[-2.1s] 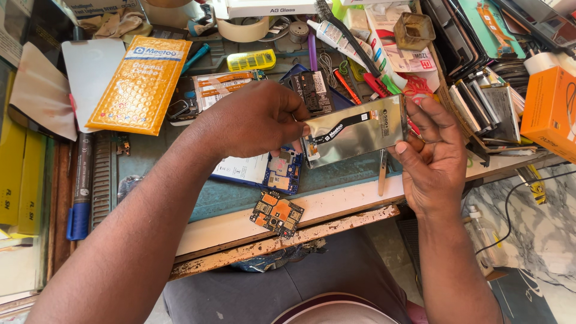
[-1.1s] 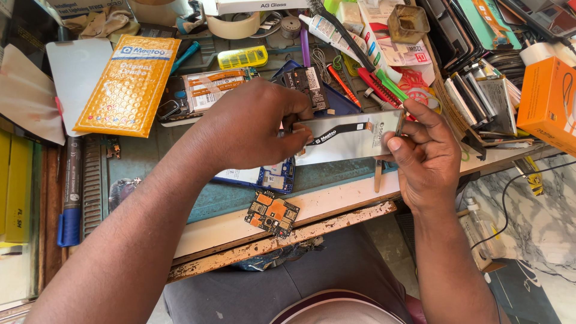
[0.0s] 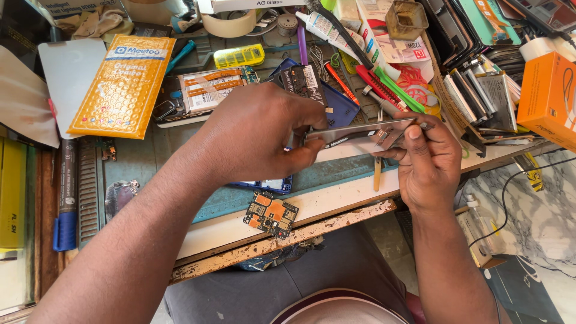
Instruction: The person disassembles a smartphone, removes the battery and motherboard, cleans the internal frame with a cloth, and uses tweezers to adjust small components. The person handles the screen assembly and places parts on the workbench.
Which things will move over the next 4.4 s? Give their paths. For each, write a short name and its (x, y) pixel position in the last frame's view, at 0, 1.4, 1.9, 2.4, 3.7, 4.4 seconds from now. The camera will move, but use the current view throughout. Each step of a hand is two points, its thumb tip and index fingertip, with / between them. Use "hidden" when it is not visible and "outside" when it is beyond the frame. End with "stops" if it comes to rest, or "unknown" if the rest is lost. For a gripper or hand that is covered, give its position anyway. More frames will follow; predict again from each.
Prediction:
phone screen assembly with flex cable: (358, 139) (341, 146) (340, 147) (342, 136) (307, 95) (188, 14)
left hand: (317, 146)/(314, 135) (302, 125)/(293, 119) (302, 125)/(295, 121) (305, 113)/(295, 105) (288, 135)/(292, 63) outside/(227, 8)
right hand: (414, 129)/(401, 121) (411, 146)/(401, 128) (404, 144)/(399, 129) (389, 153)/(401, 115) (398, 148)/(403, 111) (395, 147)/(392, 116)

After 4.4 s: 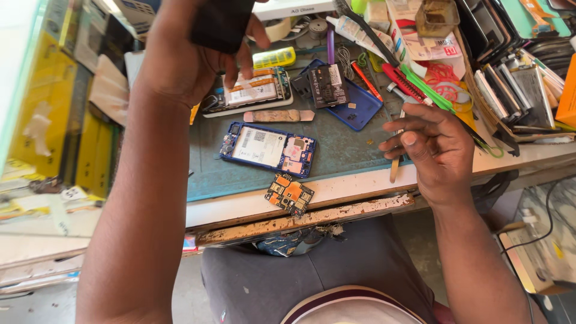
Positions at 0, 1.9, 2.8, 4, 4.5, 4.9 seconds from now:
phone screen assembly with flex cable: (222, 20) outside hidden hidden hidden hidden
stained white cleaning cloth: hidden (177, 20) (290, 61) (301, 127) (307, 129) (306, 129)
left hand: outside/(253, 15) outside (277, 54)/(272, 55) (272, 139)/(254, 123) stops
right hand: (406, 136)/(407, 108) (171, 8)/(174, 3) (299, 43)/(295, 33) (304, 133)/(297, 129) (321, 138)/(309, 137) (319, 132)/(310, 127)

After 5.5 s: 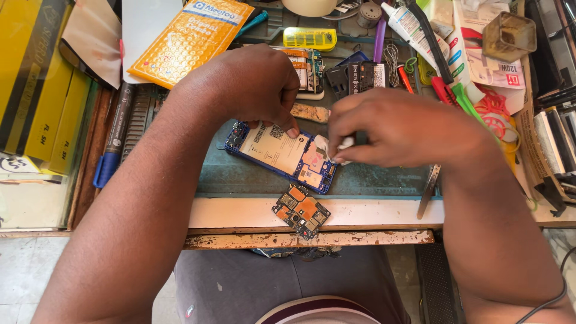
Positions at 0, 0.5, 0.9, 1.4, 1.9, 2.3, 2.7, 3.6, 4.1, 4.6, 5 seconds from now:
stained white cleaning cloth: (335, 148) (342, 139) (352, 131) (347, 132) (346, 133) (355, 131) hidden hidden hidden hidden (359, 162)
motherboard with copper shields: (301, 212) (301, 212) (301, 212) (301, 212) (301, 212) (301, 212) (297, 218) (313, 208) (316, 206) (325, 181) (324, 164)
left hand: (290, 137)/(272, 119) (289, 137)/(273, 120) (290, 139)/(277, 122) (288, 141)/(282, 123) (291, 141)/(284, 123) (290, 142)/(289, 124) stops
right hand: (341, 158)/(334, 149) (335, 143)/(341, 130) (350, 140)/(346, 129) (345, 142)/(341, 128) (342, 143)/(345, 131) (353, 138)/(351, 124) (324, 251)/(294, 189) (322, 244)/(302, 176) (329, 235)/(319, 167) (350, 196)/(322, 149) (351, 168)/(311, 139)

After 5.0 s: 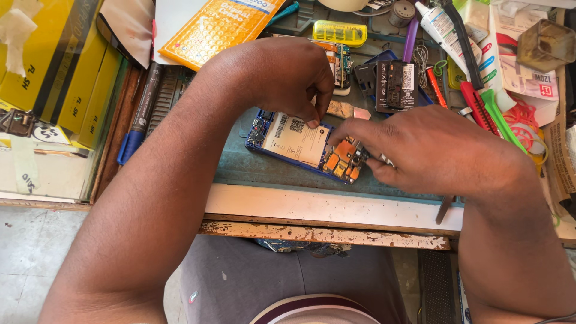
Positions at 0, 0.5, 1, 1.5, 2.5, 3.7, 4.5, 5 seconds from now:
stained white cleaning cloth: (385, 159) (387, 157) (387, 149) (421, 128) (494, 83) hidden hidden hidden
left hand: (310, 128)/(316, 116) (310, 128)/(316, 115) (310, 128)/(317, 116) (317, 145)/(324, 114) (318, 181)/(350, 119) (287, 152)/(302, 110) (302, 163)/(303, 108) (305, 167)/(305, 109)
right hand: (376, 165)/(337, 132) (374, 162)/(333, 137) (373, 154)/(341, 123) (359, 167)/(364, 123) (455, 88)/(456, 74) (353, 187)/(364, 125) (350, 187)/(366, 122) (353, 189)/(365, 128)

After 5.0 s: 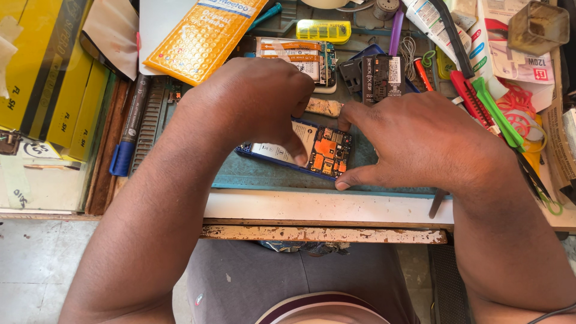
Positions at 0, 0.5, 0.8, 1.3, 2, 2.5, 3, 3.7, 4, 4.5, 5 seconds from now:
stained white cleaning cloth: hidden hidden hidden (393, 135) (408, 110) (424, 84) (411, 93) (424, 62) (405, 75) hidden hidden
blue phone frame with white label: (293, 146) (299, 155) (297, 157) (298, 152) (302, 124) (296, 120) (293, 122) (303, 91) (326, 59) (341, 70) (340, 70)
motherboard with copper shields: (329, 152) (332, 159) (333, 159) (337, 153) (345, 123) (336, 113) (334, 116) (345, 73) (355, 15) (366, 19) (367, 23)
left hand: (295, 168)/(292, 110) (290, 188)/(312, 114) (298, 191)/(312, 120) (327, 165)/(312, 125) (334, 140)/(327, 111) (330, 120)/(334, 111) (330, 122)/(334, 116) (340, 83)/(335, 70) (355, 29)/(341, 28) outside/(359, 16) (348, 4)/(353, 25)
right hand: (346, 187)/(355, 124) (354, 190)/(359, 122) (356, 188)/(367, 118) (357, 163)/(360, 120) (375, 116)/(357, 93) (371, 112)/(362, 69) (365, 109)/(362, 92) (389, 64)/(381, 38) (385, 40)/(373, 60) (387, 33)/(367, 40) (385, 36)/(370, 49)

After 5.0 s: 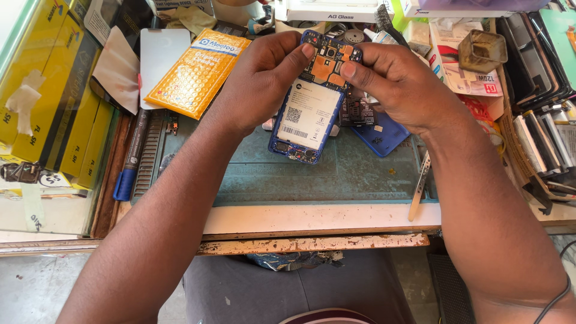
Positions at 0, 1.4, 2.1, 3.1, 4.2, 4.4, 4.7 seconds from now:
left hand: (313, 47)/(321, 62) (317, 57)/(322, 43) (326, 75)/(316, 49) (333, 85)/(323, 46) (333, 88)/(325, 51) (333, 89)/(326, 52) (331, 84)/(324, 47)
right hand: (347, 69)/(338, 80) (342, 65)/(336, 71) (323, 87)/(337, 45) (328, 87)/(336, 41) (333, 91)/(332, 45) (333, 93)/(331, 48) (323, 92)/(329, 49)

